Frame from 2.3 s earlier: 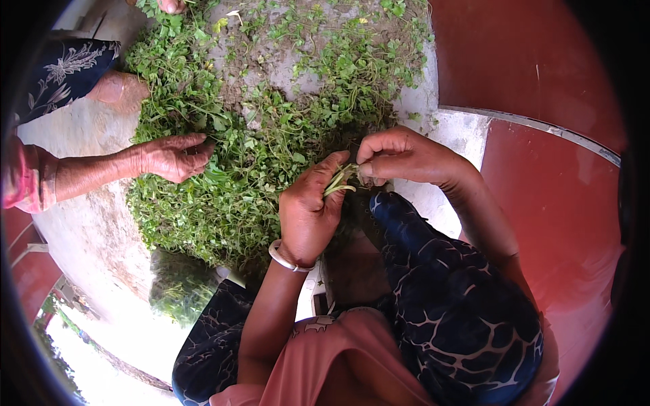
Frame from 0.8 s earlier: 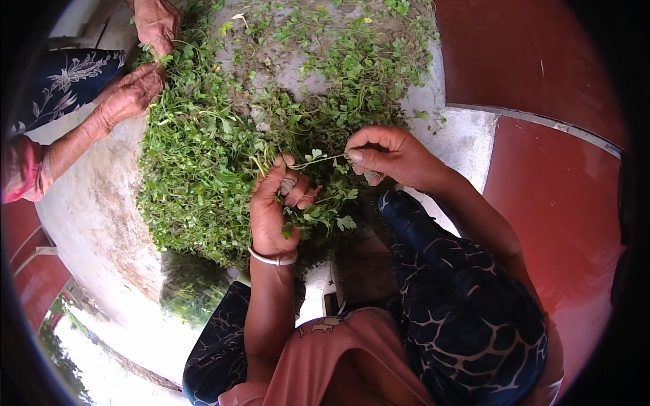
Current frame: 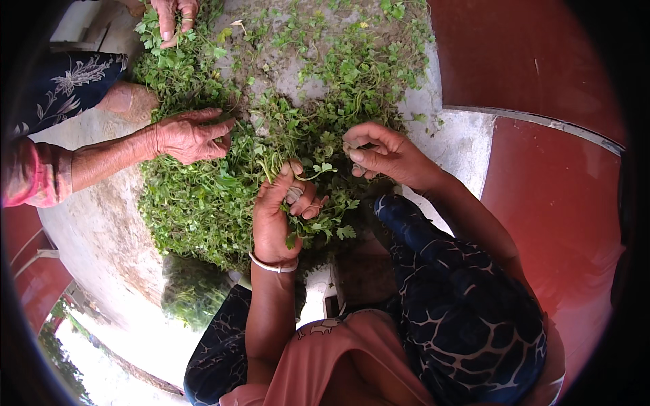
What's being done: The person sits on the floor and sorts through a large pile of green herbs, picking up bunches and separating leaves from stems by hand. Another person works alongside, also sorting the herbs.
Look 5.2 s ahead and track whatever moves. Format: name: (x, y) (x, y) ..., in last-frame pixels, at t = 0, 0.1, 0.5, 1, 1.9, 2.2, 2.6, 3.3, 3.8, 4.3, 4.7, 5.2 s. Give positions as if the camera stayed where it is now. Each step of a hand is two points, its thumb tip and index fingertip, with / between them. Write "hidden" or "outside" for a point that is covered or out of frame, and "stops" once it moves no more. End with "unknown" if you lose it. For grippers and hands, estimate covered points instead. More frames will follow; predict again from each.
bunch of green herbs: (284, 187) (294, 187) (307, 188) (268, 189) (290, 187) (336, 194) (320, 187) (335, 191) (308, 184) (277, 182) (255, 193) (231, 199)
green herb sprig: (315, 173) (327, 179) (341, 171) (302, 178) hidden hidden hidden hidden hidden hidden hidden hidden
green herb sprig: hidden hidden hidden hidden (357, 89) (339, 164) (338, 166) (347, 177) (341, 185) hidden hidden hidden
left hand: (286, 166)/(301, 171) (296, 168)/(311, 173) (308, 173)/(322, 183) (262, 169)/(279, 175) (319, 179)/(313, 176) (340, 188)/(337, 166) (329, 186)/(323, 172) (334, 201)/(336, 172) (314, 183)/(315, 179) (289, 170)/(296, 171) (246, 164)/(262, 169) (216, 169)/(234, 173)
right hand: (356, 154)/(346, 142) (344, 172)/(334, 149) (346, 174)/(335, 155) (366, 181)/(349, 151) (367, 96)/(365, 110) (348, 173)/(354, 184) (358, 165)/(348, 169) (360, 172)/(355, 176) (357, 184)/(353, 182) (349, 175)/(338, 167) (366, 126)/(374, 116) (335, 208)/(332, 200)

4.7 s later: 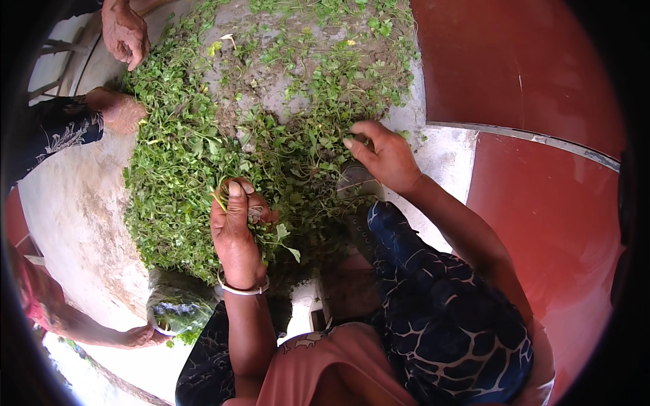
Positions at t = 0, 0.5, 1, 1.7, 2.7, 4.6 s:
bunch of green herbs: (242, 211) (219, 217) (204, 224) (241, 218) (314, 211) (297, 203)
green herb sprig: hidden hidden hidden (354, 127) (334, 193) hidden
left hand: (233, 182)/(249, 187) (204, 187)/(221, 190) (181, 199)/(199, 199) (241, 191)/(251, 199) (328, 208)/(327, 201) (319, 193)/(312, 180)
right hand: (350, 143)/(358, 133) (320, 224)/(317, 217) (348, 140)/(351, 132) (364, 115)/(357, 110) (341, 185)/(334, 186) (378, 146)/(377, 141)

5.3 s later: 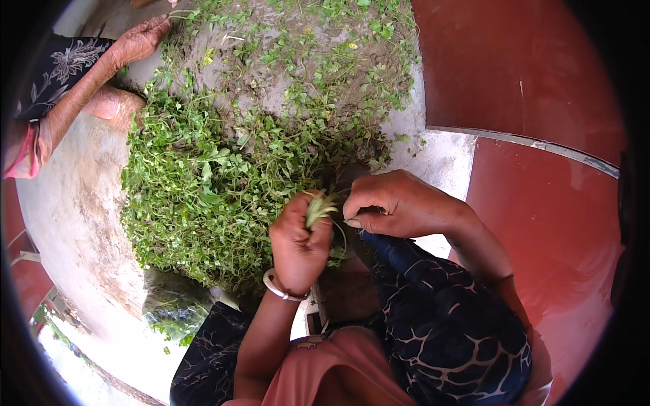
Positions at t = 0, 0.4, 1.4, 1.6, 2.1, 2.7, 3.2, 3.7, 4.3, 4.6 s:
bunch of green herbs: (318, 210) (281, 214) (266, 222) (294, 223) (350, 227) (282, 255) (295, 286) (312, 276) (311, 274) (301, 271)
thin curved herb sprig: (339, 225) (302, 234) hidden hidden hidden hidden hidden hidden hidden hidden
green herb sprig: hidden hidden (376, 100) (369, 127) (358, 207) (335, 255) hidden hidden hidden hidden
left hand: (324, 214)/(323, 202) (289, 199)/(305, 204) (282, 204)/(280, 202) (321, 218)/(315, 213) (331, 238)/(345, 204) (295, 249)/(298, 245) (308, 279)/(317, 281) (308, 247)/(317, 253) (311, 240)/(319, 246) (296, 239)/(307, 244)
right hand: (360, 221)/(358, 218) (366, 69)/(361, 60) (399, 114)/(395, 113) (388, 135)/(386, 133) (370, 215)/(367, 210) (355, 257)/(349, 250) (339, 196)/(340, 186) (337, 198)/(335, 183) (349, 192)/(345, 179) (329, 203)/(329, 190)

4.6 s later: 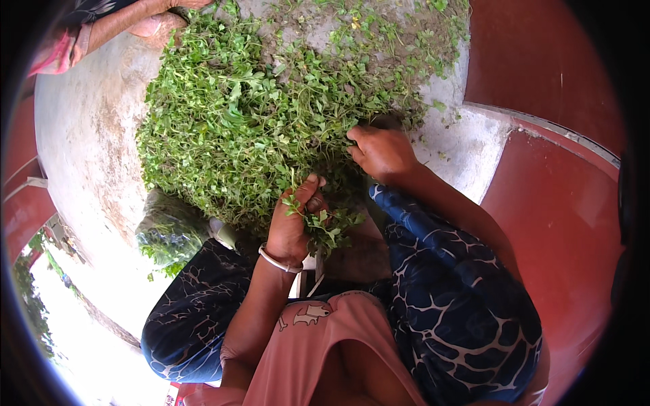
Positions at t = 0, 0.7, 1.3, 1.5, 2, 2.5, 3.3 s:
long-stemmed herb sprig: hidden (348, 150) (338, 171) (341, 181) (332, 176) (325, 174) (323, 183)
left hand: (312, 175)/(321, 185) (310, 177)/(319, 185) (317, 168)/(325, 173) (323, 173)/(324, 189) (313, 173)/(316, 169) (316, 175)/(319, 169) (303, 171)/(309, 174)
right hand: (352, 151)/(354, 138) (359, 155)/(361, 149) (356, 186)/(356, 185) (359, 192)/(356, 186) (366, 188)/(364, 181) (331, 190)/(331, 167) (343, 188)/(341, 183)

